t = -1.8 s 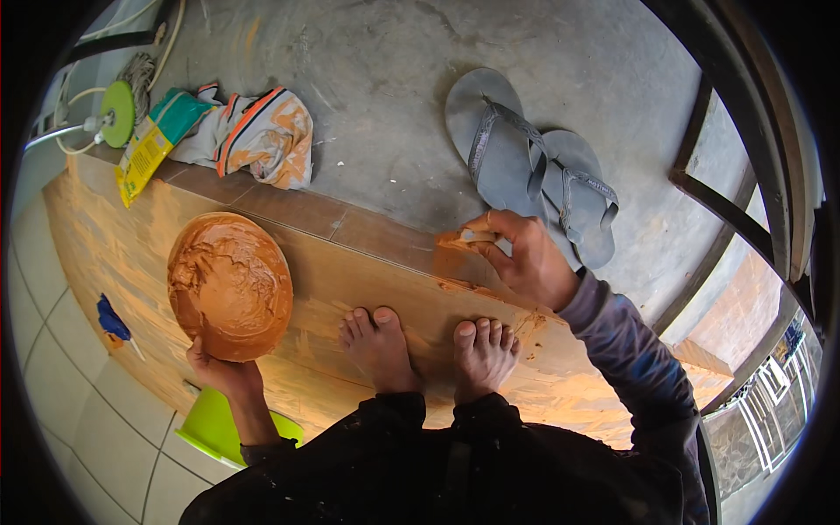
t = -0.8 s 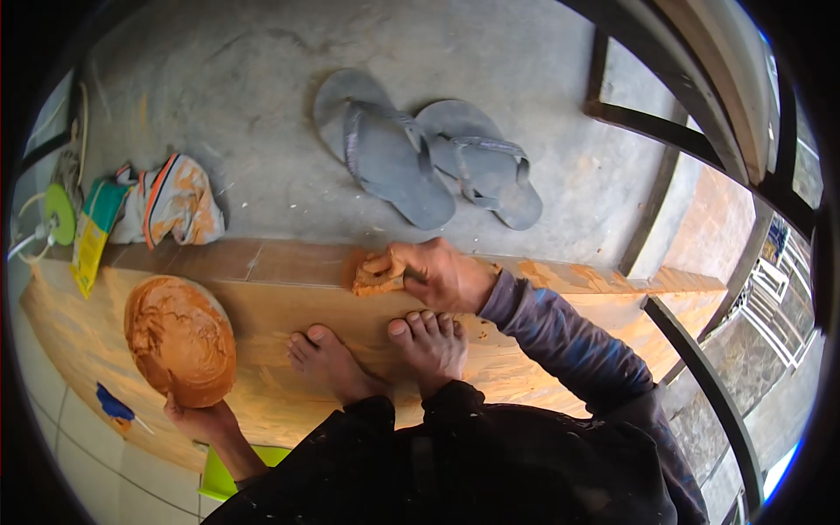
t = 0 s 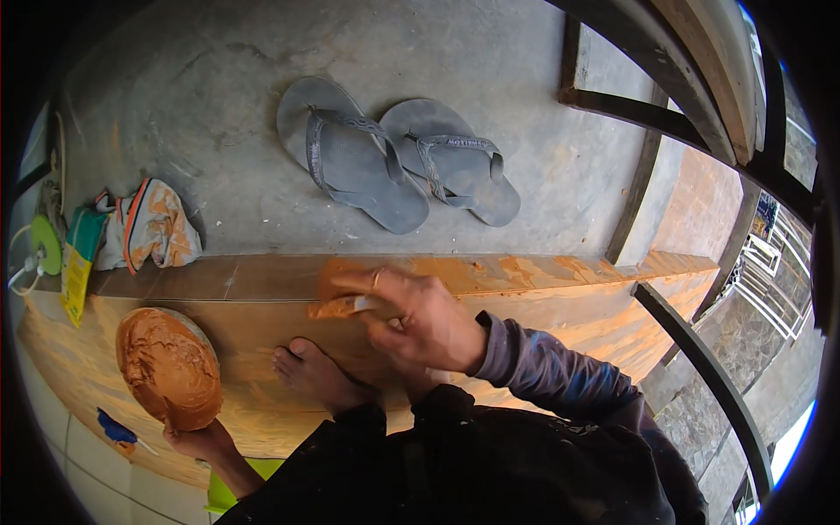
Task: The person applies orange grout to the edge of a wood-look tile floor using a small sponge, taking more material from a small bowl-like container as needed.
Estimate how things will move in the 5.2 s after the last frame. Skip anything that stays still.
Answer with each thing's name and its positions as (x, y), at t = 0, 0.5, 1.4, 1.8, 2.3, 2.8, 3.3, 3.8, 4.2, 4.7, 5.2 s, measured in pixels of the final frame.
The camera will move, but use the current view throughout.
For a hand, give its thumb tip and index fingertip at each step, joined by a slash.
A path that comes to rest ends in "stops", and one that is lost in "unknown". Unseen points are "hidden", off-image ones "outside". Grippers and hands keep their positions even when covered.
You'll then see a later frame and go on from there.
small grout-covered sponge: (337, 308) (348, 260) (550, 252) (528, 250) (507, 255) (427, 262) (459, 255) (444, 259) (339, 284) (357, 271) (347, 282)
right hand: (376, 325)/(343, 287) (372, 260)/(341, 253) (551, 256)/(547, 240) (524, 247)/(530, 249) (499, 257)/(504, 264) (423, 271)/(430, 265) (473, 261)/(467, 247) (459, 257)/(451, 249) (370, 275)/(347, 261) (392, 264)/(369, 250) (386, 280)/(364, 274)

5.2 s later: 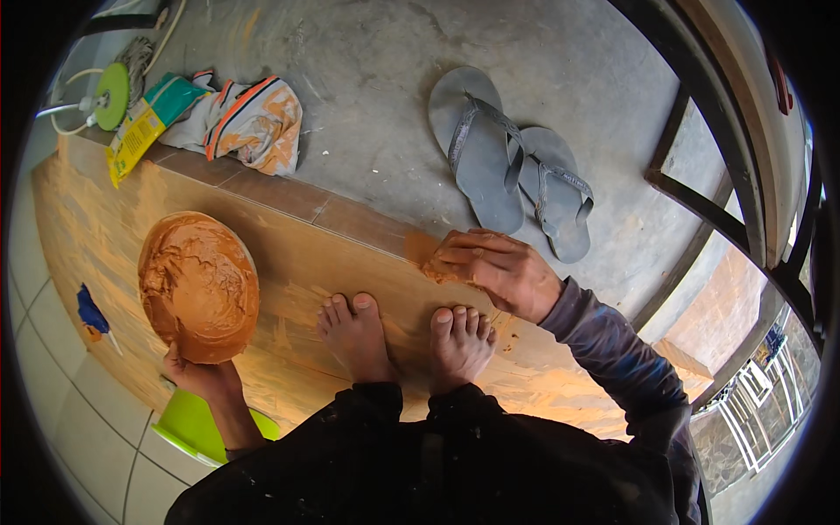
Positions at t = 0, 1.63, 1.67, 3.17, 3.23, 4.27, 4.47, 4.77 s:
round bowl of orange grout: (198, 287) (197, 280) (197, 278) (261, 271) (262, 273) (214, 311) (218, 312) (219, 316)
small grout-covered sponge: (442, 269) (429, 265) (439, 266) (286, 276) (281, 289) (364, 213) (330, 206) (343, 221)
left hand: (170, 342)/(173, 314) (166, 335)/(171, 306) (166, 335)/(171, 307) (188, 320)/(203, 278) (191, 316)/(206, 271) (170, 359)/(177, 326) (175, 358)/(184, 327) (178, 361)/(187, 330)
right hand: (479, 281)/(465, 267) (461, 300)/(437, 287) (471, 305)/(448, 291) (333, 283)/(299, 253) (331, 293)/(294, 267) (392, 229)/(374, 204) (368, 219)/(339, 198) (392, 232)/(361, 222)

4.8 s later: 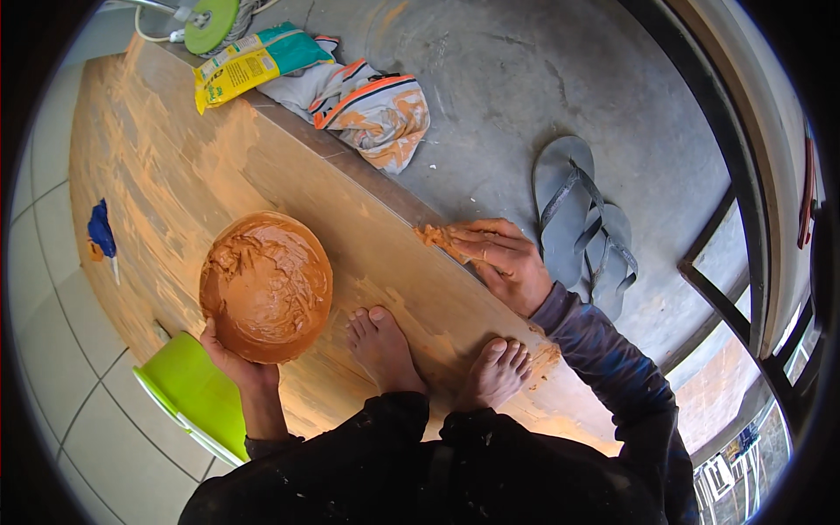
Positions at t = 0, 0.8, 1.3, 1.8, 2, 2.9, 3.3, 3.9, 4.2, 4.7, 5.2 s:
round bowl of orange grout: (266, 286) (275, 275) (272, 281) (274, 279) (271, 280) (267, 275) (270, 268) (270, 261) (264, 268) (260, 263) (255, 254)
small grout-covered sponge: (438, 238) (477, 260) (431, 228) (498, 294) (502, 276) (440, 255) (421, 232) (489, 267) (523, 317) (523, 308) (595, 373)
left hand: (207, 319)/(225, 290) (211, 310)/(228, 279) (212, 315)/(229, 285) (212, 313)/(228, 284) (210, 314)/(226, 284) (210, 307)/(226, 278) (210, 305)/(224, 276) (209, 296)/(224, 267) (203, 303)/(219, 273) (207, 296)/(222, 265) (198, 290)/(211, 258)
right hand: (479, 261)/(458, 244) (477, 252)/(459, 245) (472, 239)/(449, 212) (534, 300)/(505, 288) (524, 294)/(513, 273) (480, 290)/(458, 264) (457, 263)/(429, 238) (518, 290)/(505, 270) (540, 317)/(525, 307) (540, 313)/(523, 308) (596, 375)/(602, 360)

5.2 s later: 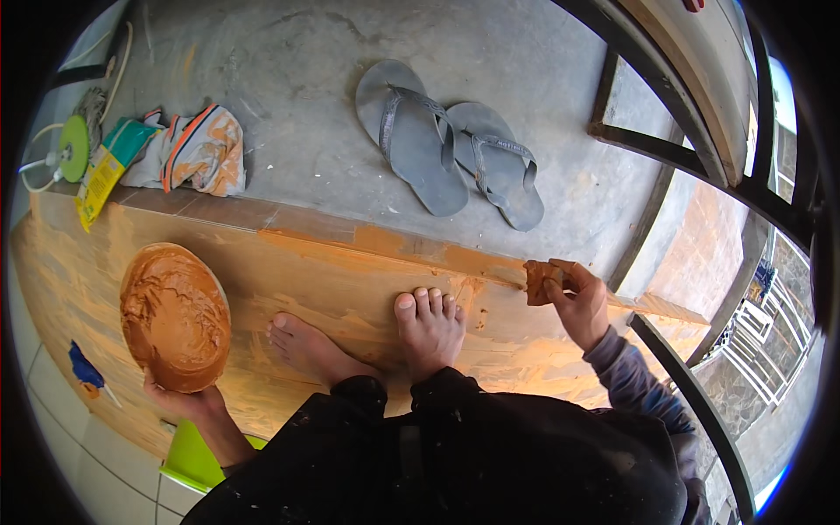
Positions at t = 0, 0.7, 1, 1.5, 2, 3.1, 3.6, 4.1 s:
round bowl of orange grout: (176, 318) (186, 349) (184, 350) (186, 338) (187, 328) (185, 330) (187, 327) (190, 322)
small grout-covered sponge: (543, 281) (435, 267) (323, 214) (273, 216) (281, 215) (276, 223) (277, 213) (258, 215)
left hand: (145, 367)/(148, 338) (166, 397)/(166, 364) (168, 400)/(166, 367) (166, 389)/(169, 361) (160, 380)/(169, 352) (159, 371)/(171, 346) (160, 367)/(173, 342) (164, 359)/(175, 334)
right hand: (545, 284)/(545, 264) (445, 275)/(447, 246) (335, 229)/(330, 198) (287, 224)/(273, 210) (298, 215)/(283, 206) (289, 218)/(276, 210) (300, 217)/(278, 201) (282, 231)/(259, 209)

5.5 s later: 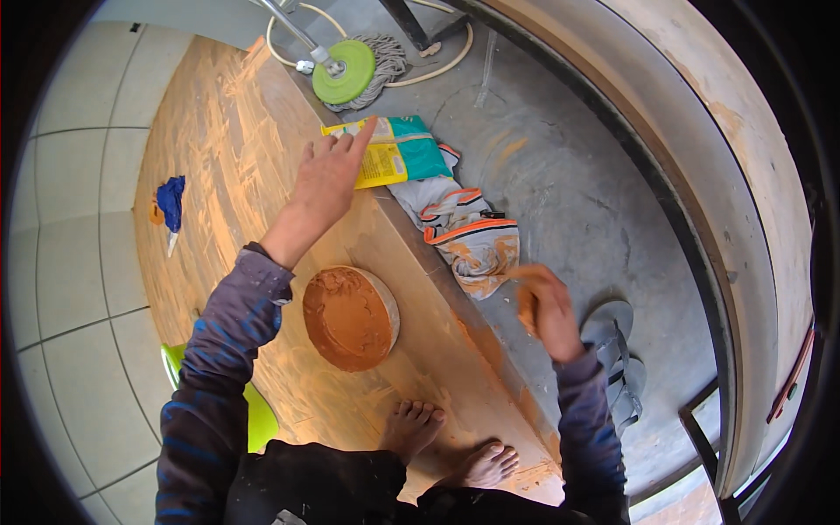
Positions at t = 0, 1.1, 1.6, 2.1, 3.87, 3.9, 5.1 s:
small grout-covered sponge: (526, 307) (485, 217) (467, 140) (480, 260) (448, 250) (448, 250) (488, 269)
yellow and teal grout bag: (388, 151) (403, 66) (402, 54) stops
gray cloth with orange stripes: (462, 228) (459, 164) (465, 120) (481, 130) stops
left hand: (349, 182)/(371, 118) (387, 26)/outside (379, 42)/outside (328, 183)/(308, 141) (316, 322)/(324, 317) stops
right hand: (529, 280)/(507, 278) (481, 196)/(471, 196) (458, 112)/(452, 118) (490, 276)/(485, 261) (465, 265)/(460, 248) (462, 267)/(457, 249) (491, 282)/(491, 269)

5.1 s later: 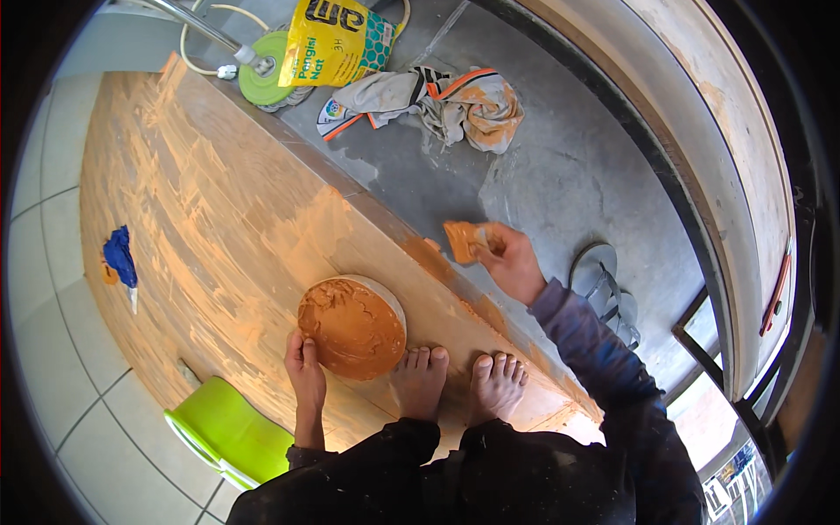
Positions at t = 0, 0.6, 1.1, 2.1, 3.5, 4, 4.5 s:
small grout-covered sponge: (466, 241) (447, 246) (495, 267) (492, 315) (585, 315) (448, 172) (280, 279)
left hand: (308, 341)/(314, 329) (308, 342)/(316, 332) (305, 341)/(313, 328) (302, 339)/(309, 325) (501, 305)/(523, 262) (315, 342)/(296, 322) (301, 303)/(301, 282)
right hand: (472, 254)/(469, 241) (463, 252)/(456, 241) (493, 281)/(489, 265) (512, 330)/(501, 312) (591, 322)/(589, 310) (469, 171)/(463, 159) (298, 273)/(291, 265)

